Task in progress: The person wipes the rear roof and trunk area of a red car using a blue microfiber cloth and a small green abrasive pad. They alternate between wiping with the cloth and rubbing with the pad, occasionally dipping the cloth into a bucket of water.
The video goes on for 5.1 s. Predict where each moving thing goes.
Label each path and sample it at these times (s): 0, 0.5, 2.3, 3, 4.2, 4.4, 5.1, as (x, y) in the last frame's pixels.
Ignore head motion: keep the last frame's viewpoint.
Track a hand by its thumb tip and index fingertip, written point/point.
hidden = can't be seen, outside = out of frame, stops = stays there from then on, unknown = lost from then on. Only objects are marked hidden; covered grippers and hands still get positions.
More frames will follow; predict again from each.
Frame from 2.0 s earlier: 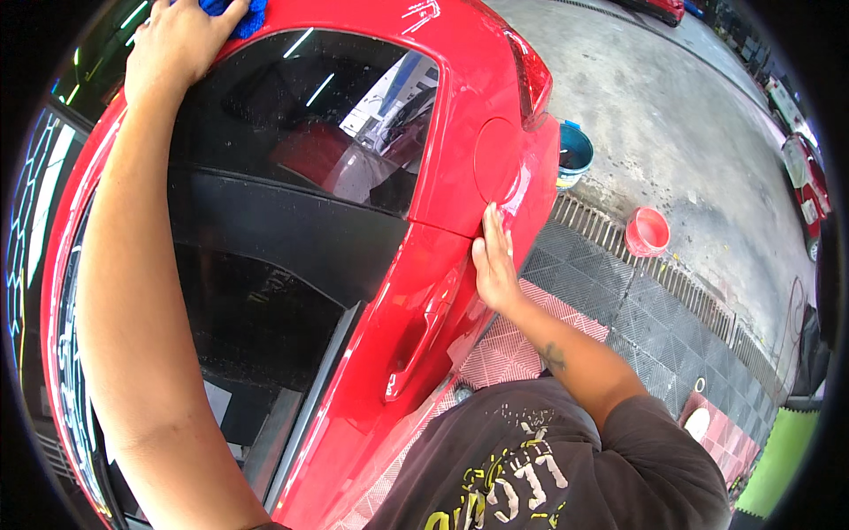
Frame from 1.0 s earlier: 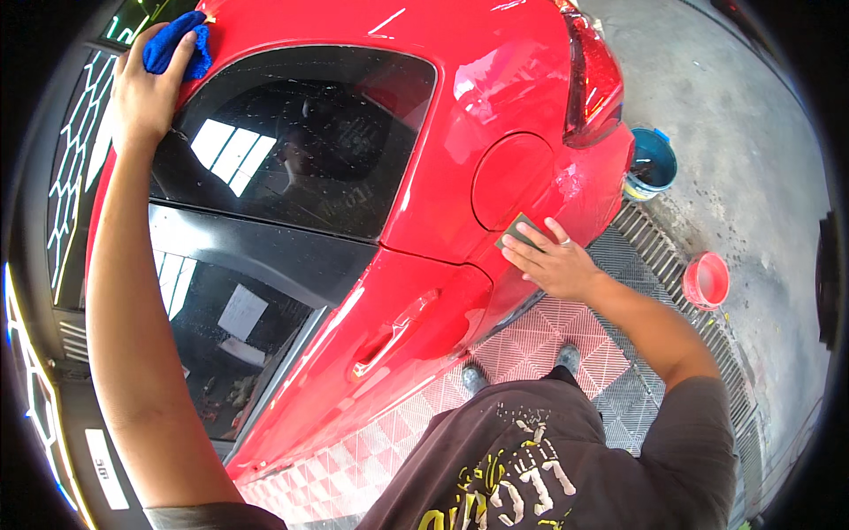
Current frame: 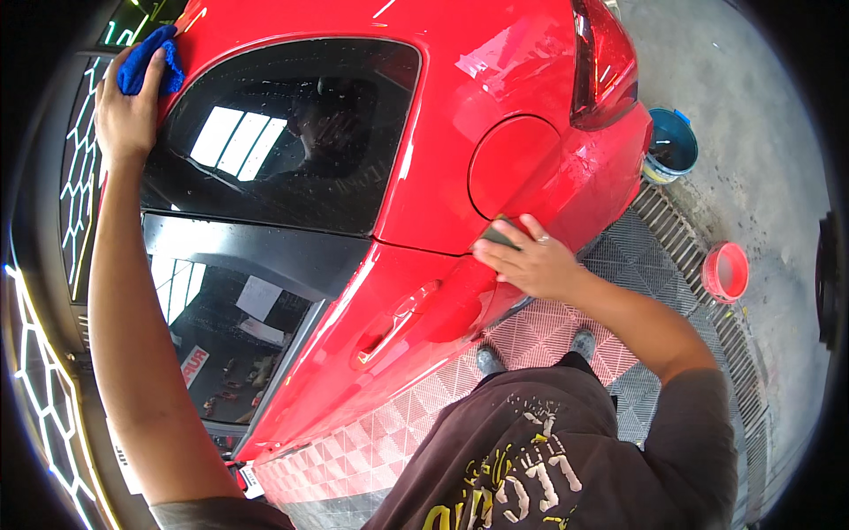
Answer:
blue microfiber cloth: (149, 62) (152, 66) hidden hidden (199, 62) (217, 43) (182, 49)
small green abrasive pad: (499, 236) (492, 253) (428, 199) (426, 217) (438, 158) hidden hidden
right hand: (506, 280)/(482, 256) (494, 290)/(488, 245) (453, 257)/(422, 229) (419, 251)/(417, 204) (419, 202)/(434, 144) (452, 118)/(476, 62) (479, 92)/(505, 52)

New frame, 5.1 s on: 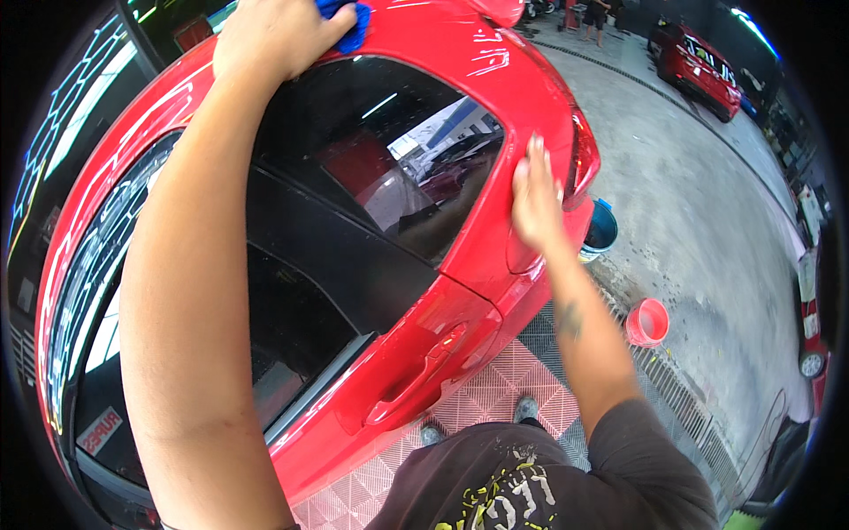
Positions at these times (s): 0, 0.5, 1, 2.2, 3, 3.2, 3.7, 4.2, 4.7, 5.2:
blue microfiber cloth: (345, 23) (342, 13) (541, 121) (546, 142) (547, 148) stops
left hand: (342, 8)/outside (344, 24)/outside (545, 144)/(547, 128) (542, 155)/(547, 142) (544, 155)/(549, 140) (545, 155)/(550, 140) stops
right hand: (517, 172)/(531, 148) (610, 387)/(606, 388) (624, 397)/(631, 391) (531, 262)/(545, 240) (573, 221)/(575, 212) (533, 275)/(542, 252) (537, 257)/(545, 230) (533, 244)/(544, 225) (539, 225)/(549, 215) (540, 230)/(555, 219)

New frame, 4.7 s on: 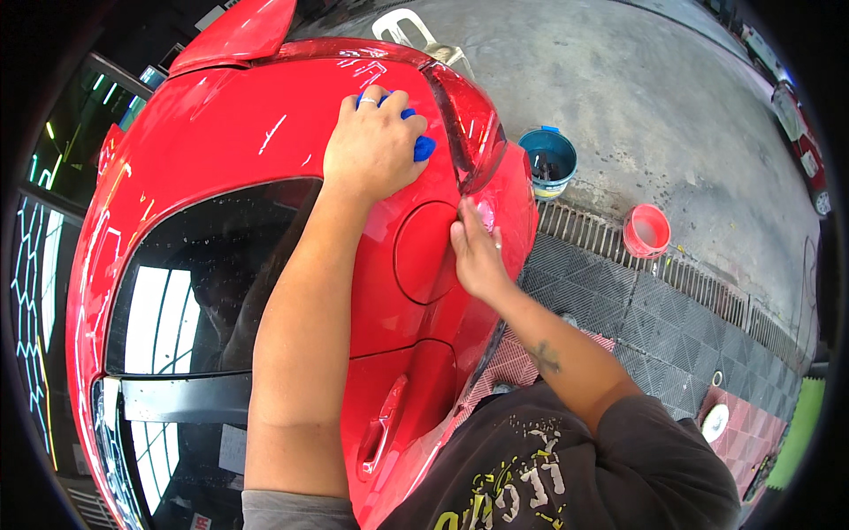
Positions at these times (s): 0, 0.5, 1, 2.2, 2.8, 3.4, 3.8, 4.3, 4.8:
blue microfiber cloth: (417, 140) (417, 141) (427, 132) (490, 105) (488, 105) (490, 105) (486, 107) (488, 103) (492, 103)
left hand: (416, 148)/(413, 129) (419, 150)/(414, 130) (426, 145)/(424, 127) (505, 121)/(498, 111) stops
right hand: (455, 221)/(468, 198) (463, 221)/(479, 196) (471, 245)/(479, 217) (499, 192)/(507, 176) (521, 164)/(517, 156) (521, 181)/(514, 162) (514, 163)/(511, 150) (506, 171)/(511, 158) (537, 149)/(529, 151)

